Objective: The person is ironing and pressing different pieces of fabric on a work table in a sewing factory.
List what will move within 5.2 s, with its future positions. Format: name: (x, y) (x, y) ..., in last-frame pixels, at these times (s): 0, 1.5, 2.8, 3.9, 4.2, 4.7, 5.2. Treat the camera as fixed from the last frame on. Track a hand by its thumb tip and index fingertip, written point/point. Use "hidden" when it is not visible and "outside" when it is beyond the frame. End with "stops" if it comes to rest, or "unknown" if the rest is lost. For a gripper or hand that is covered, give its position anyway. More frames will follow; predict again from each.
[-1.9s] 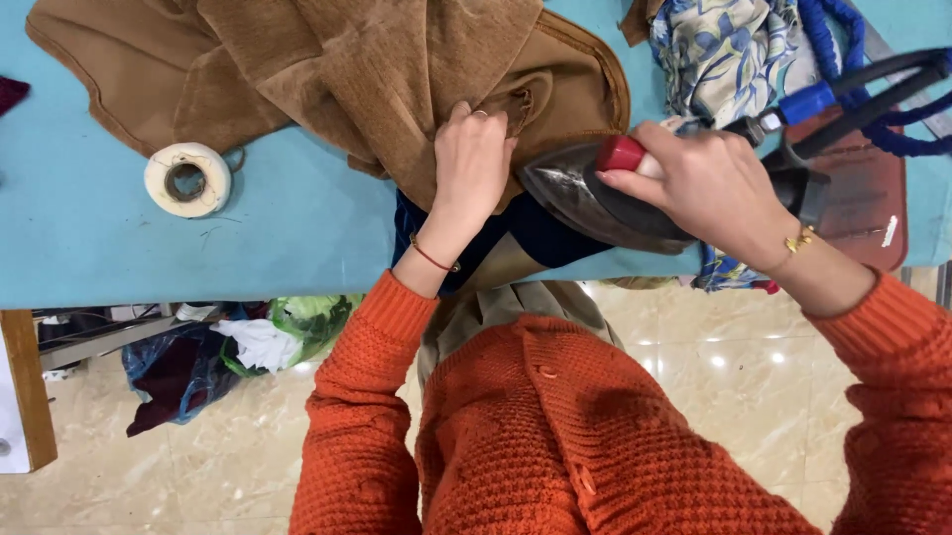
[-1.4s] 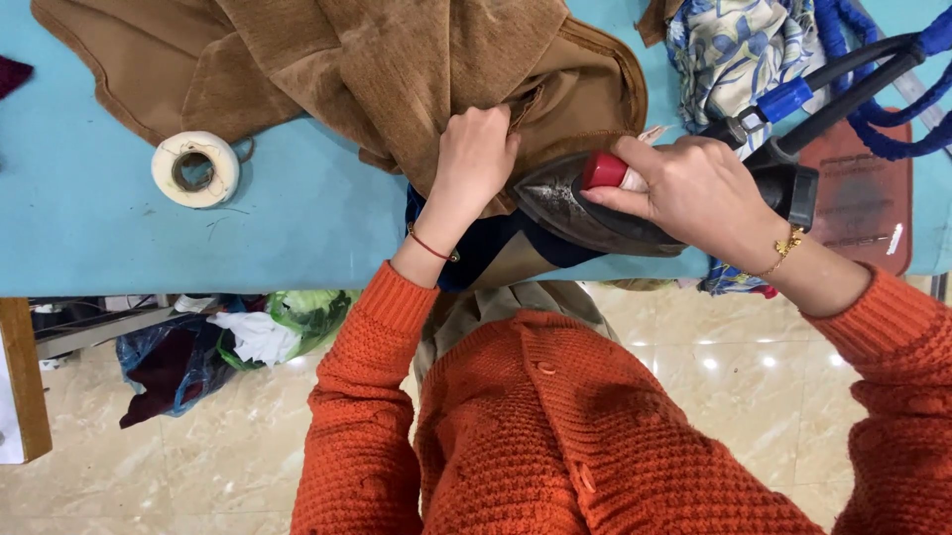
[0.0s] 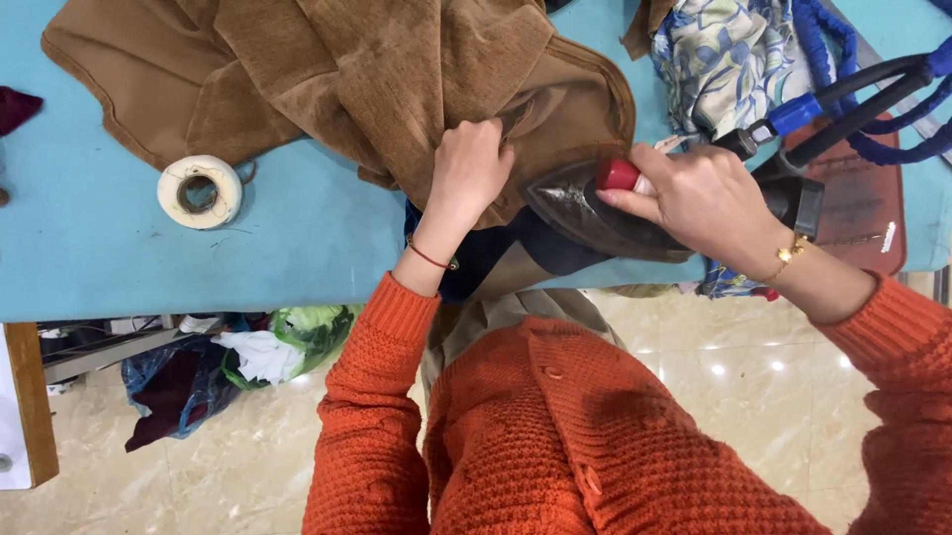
steam iron with red handle: (654, 205) (867, 210) hidden (867, 216) stops
brown velvet garment: (379, 86) (413, 58) (333, 91) (356, 19) (362, 20) (391, 39) (386, 30)
left hand: (504, 148)/(494, 149) (625, 218)/(607, 146) (359, 176)/(434, 135) outside (413, 101)/(427, 30) (512, 109)/(523, 80) (572, 163)/(568, 144)
right hand: (610, 201)/(645, 171) (891, 168)/(898, 168) (313, 88)/(258, 38) (609, 36)/(609, 17) outside (635, 153)/(633, 105) (673, 123)/(664, 109)

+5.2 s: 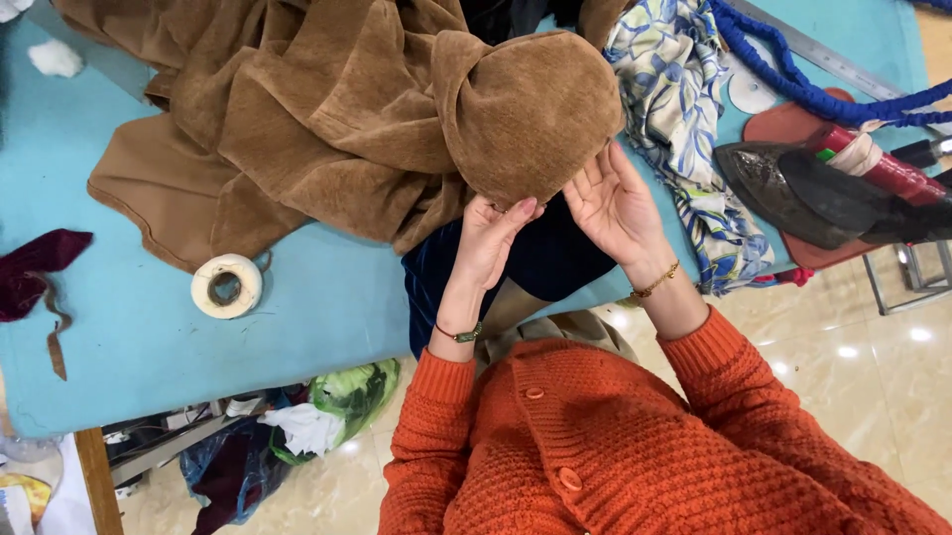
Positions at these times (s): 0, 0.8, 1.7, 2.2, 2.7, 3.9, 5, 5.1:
brown velvet garment: (357, 126) (362, 142) (343, 143) (333, 150) (317, 148) (296, 182) (347, 126) (344, 123)
left hand: (532, 203)/(526, 188) (468, 174)/(485, 153) (437, 143)/(417, 114) (475, 74)/(471, 105) unknown
right hand: (616, 151)/(602, 142) (619, 139)/(593, 139) (527, 102)/(515, 94) (497, 109)/(494, 98) (518, 199)/(497, 154) (368, 62)/(357, 51) (505, 1)/outside (482, 8)/(449, 7)

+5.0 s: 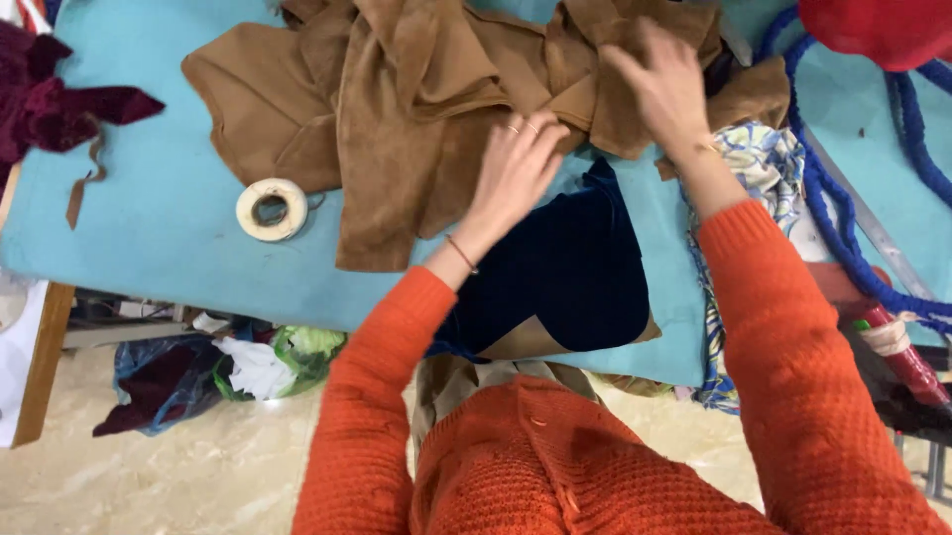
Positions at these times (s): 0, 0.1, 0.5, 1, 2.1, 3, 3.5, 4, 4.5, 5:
brown velvet garment: (446, 111) (444, 107) (438, 109) (447, 113) (450, 132) (432, 127) (479, 120) (473, 144) (457, 146) (452, 152)
navy velvet pressing pad: (553, 275) (553, 275) (553, 275) (553, 275) (556, 285) (488, 283) stops
left hand: (555, 151)/(559, 125) (585, 160)/(578, 136) (615, 141)/(595, 123) (521, 121)/(530, 115) (512, 261)/(515, 247) (489, 191)/(494, 171) (515, 195)/(516, 181) (542, 298)/(541, 276) (508, 181)/(516, 188) (523, 284)/(463, 246)
right hand: (641, 68)/(609, 44) (615, 65)/(587, 50) (630, 50)/(639, 44) (659, 75)/(671, 35) (606, 344)/(614, 307) (587, 91)/(586, 90) unknown

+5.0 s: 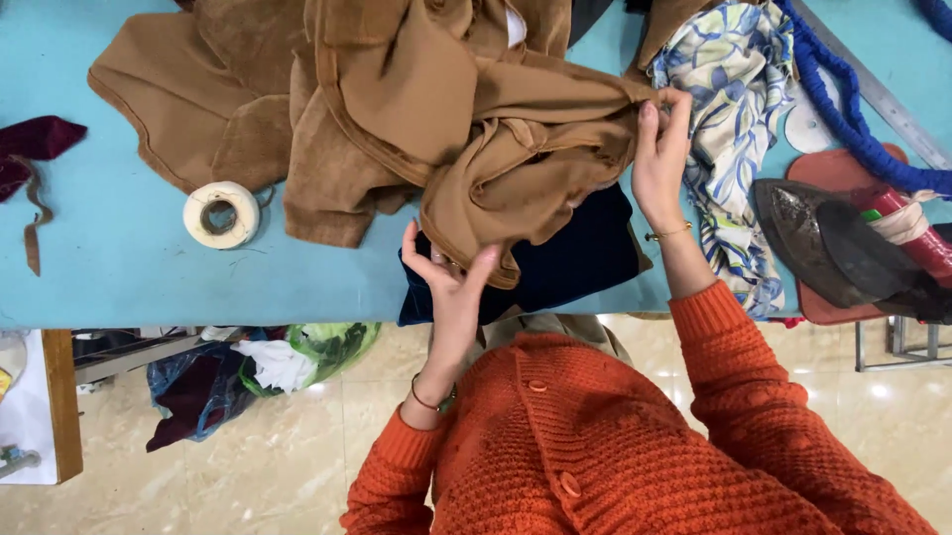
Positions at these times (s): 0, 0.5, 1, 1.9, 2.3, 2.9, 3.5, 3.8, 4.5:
brown velvet garment: (379, 119) (405, 131) (405, 121) (413, 115) (412, 111) (411, 110) (415, 112) (417, 111) (447, 106)
left hand: (486, 251)/(417, 220) (510, 294)/(454, 240) (577, 210)/(574, 194) (569, 166)/(580, 167) (571, 188)/(578, 184) (588, 271)/(594, 223) (594, 276)/(585, 227) (594, 271)/(594, 221) (592, 258)/(602, 212)
right hand: (653, 104)/(649, 108) (643, 129)/(647, 91) (624, 205)/(623, 207) (570, 270)/(583, 223) (572, 262)/(584, 223) (605, 143)/(635, 80) (661, 140)/(663, 122) (662, 185)/(669, 162) (876, 227)/(935, 212)

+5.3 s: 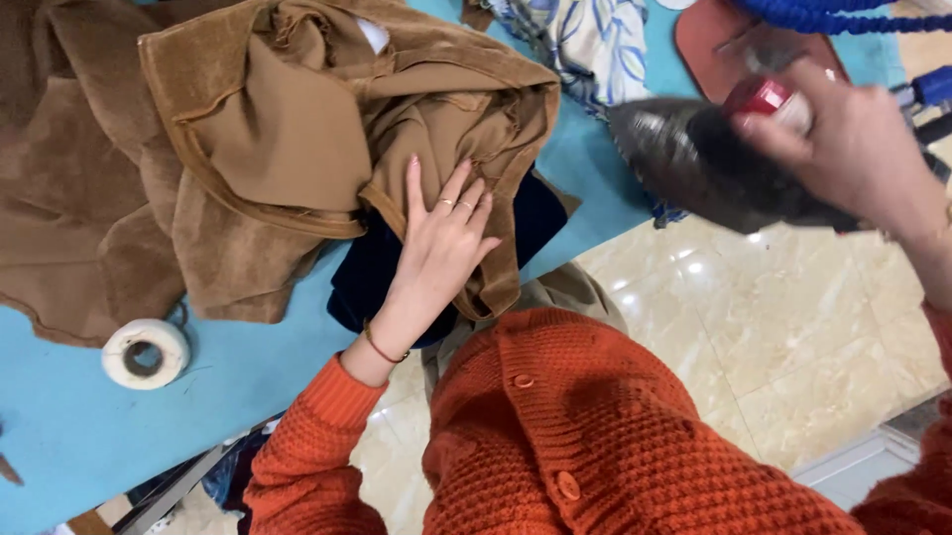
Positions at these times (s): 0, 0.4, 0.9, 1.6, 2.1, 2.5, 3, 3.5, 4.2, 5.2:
steam iron with red handle: (736, 163) (618, 228) (590, 238) (569, 236) (612, 261) (625, 264) (579, 231) (584, 231) (592, 229) (799, 60)
brown velvet garment: (275, 156) (255, 167) (261, 163) (264, 162) (262, 158) (269, 158) (270, 158) (263, 159) (261, 160) (275, 180)
left hand: (499, 237)/(486, 195) (486, 229)/(476, 202) (444, 146)/(454, 129) (438, 160)/(431, 165) (438, 160)/(428, 165) (444, 163)/(425, 163) (437, 164)/(426, 164) (437, 160)/(426, 159) (432, 156)/(428, 135) (535, 321)/(520, 255)
right hand: (742, 124)/(770, 79) (587, 226)/(637, 205) (553, 231)/(611, 206) (523, 223)/(581, 204) (579, 247)/(625, 225) (603, 263)/(652, 237) (531, 217)/(584, 193) (536, 212)/(589, 191) (550, 220)/(596, 193) outside/(839, 15)

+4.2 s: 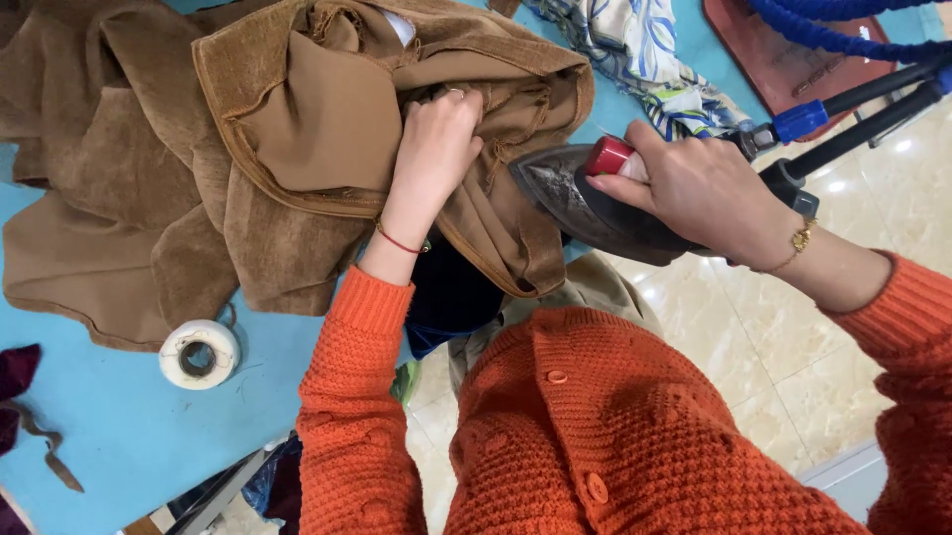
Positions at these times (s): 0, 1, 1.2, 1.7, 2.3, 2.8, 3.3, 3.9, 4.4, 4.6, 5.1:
steam iron with red handle: (635, 201) (832, 19) (827, 12) (836, 4) stops
brown velvet garment: (312, 152) (326, 170) (326, 170) (341, 176) (338, 163) (351, 163) (367, 161) (358, 144) stops
roll of white tape: (198, 355) (198, 355) (198, 355) (198, 355) (198, 355) (198, 355) (198, 355) (198, 355) (198, 355) (196, 361) (329, 382)
left hand: (472, 140)/(469, 118) (588, 294)/(568, 228) (524, 289)/(496, 264) (433, 227)/(435, 227) (373, 219)/(314, 210) (455, 267)/(376, 256) (471, 264)/(414, 257) (477, 299)/(410, 283) (256, 368)/(227, 373) (233, 365)/(207, 378) (284, 407)/(323, 378)
right hand: (601, 188)/(646, 158) outside outside (526, 50)/(512, 61) outside (537, 24)/(544, 11) (533, 62)/(547, 11) (509, 283)/(454, 238) (508, 288)/(461, 243) (479, 345)/(438, 303) (332, 400)/(282, 367)

